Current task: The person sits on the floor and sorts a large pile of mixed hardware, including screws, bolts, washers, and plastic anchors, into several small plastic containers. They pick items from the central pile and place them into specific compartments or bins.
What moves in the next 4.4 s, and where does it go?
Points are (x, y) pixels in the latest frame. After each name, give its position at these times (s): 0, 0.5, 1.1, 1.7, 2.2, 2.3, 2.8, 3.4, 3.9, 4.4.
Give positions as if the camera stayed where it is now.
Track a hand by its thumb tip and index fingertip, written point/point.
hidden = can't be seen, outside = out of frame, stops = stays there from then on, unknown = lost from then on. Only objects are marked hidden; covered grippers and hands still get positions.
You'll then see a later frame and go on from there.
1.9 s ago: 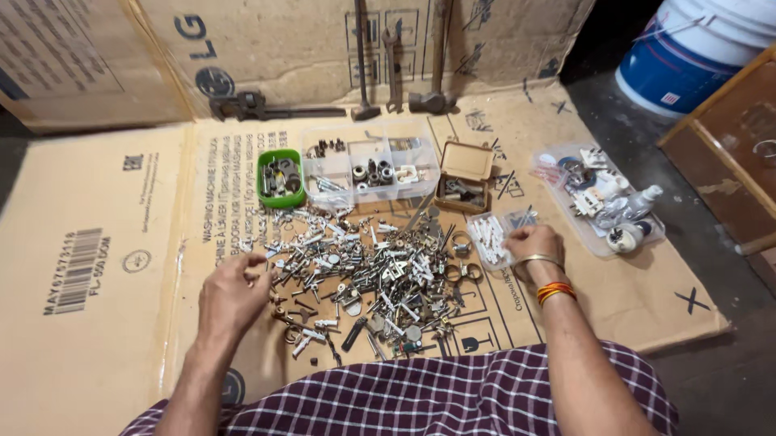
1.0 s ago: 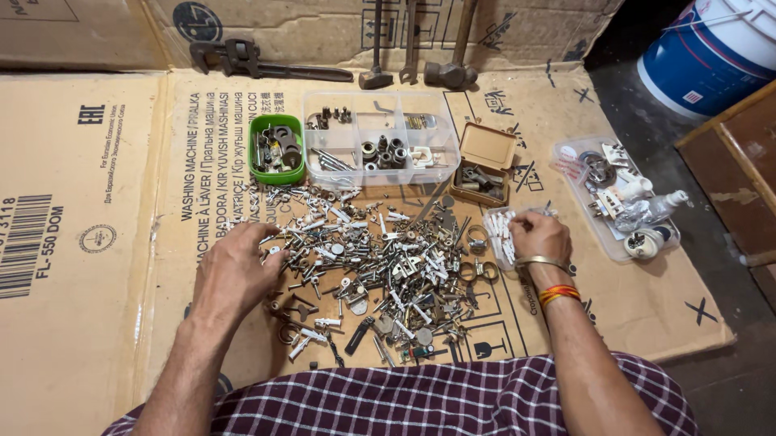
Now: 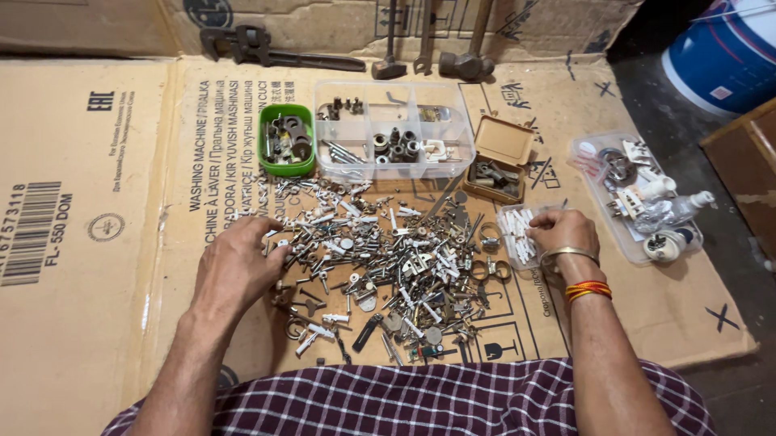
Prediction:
long silver bolt: hidden hidden (370, 287) (335, 152) stops
small metal hook: hidden hidden hidden hidden hidden hidden (321, 276) (364, 236) (397, 102) hidden
left hand: (286, 247)/(277, 225) (290, 254)/(287, 233) (298, 258)/(293, 238) (288, 249)/(276, 220) (280, 240)/(276, 222) (279, 242)/(277, 223) (283, 254)/(282, 232) (286, 250)/(285, 228) (293, 246)/(288, 225) (293, 245)/(289, 224)
right hand: (533, 232)/(536, 223) (404, 264)/(403, 257) (370, 291)/(374, 289) (326, 167)/(329, 165) (347, 222)/(349, 222) (378, 263)/(378, 260) (320, 288)/(336, 287) (367, 236)/(363, 237) (394, 99)/(398, 105) (373, 114)/(376, 114)

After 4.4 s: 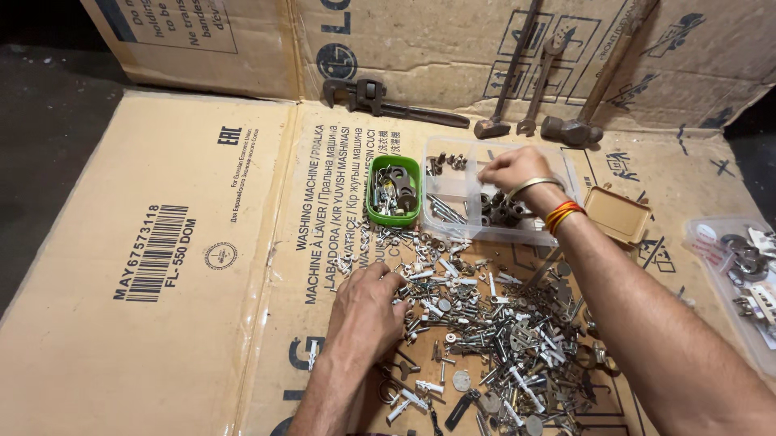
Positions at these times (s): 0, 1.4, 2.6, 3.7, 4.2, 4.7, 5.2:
small metal screw: hidden (498, 325) (526, 216) hidden hidden hidden hidden
small metal fastener: hidden hidden hidden hidden (518, 286) (501, 247) (490, 158)
right hand: (481, 179)/(483, 179) (501, 332)/(496, 324) (530, 228)/(529, 222) (561, 287)/(556, 278) (520, 286)/(515, 272) (507, 247)/(503, 243) (495, 157)/(489, 152)

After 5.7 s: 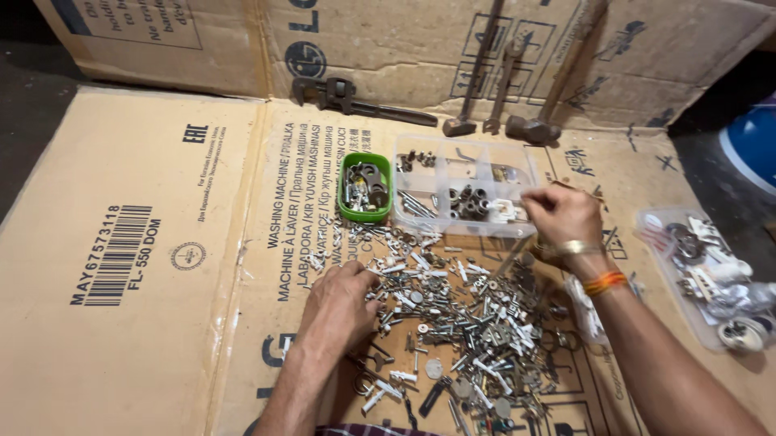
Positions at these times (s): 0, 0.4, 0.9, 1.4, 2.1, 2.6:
small dark metal piece: hidden hidden (525, 272) (531, 256) (465, 156) hidden
right hand: (527, 201)/(527, 194) (541, 274)/(542, 264) (527, 276)/(526, 268) (539, 262)/(536, 251) (471, 157)/(464, 152) (545, 210)/(546, 201)

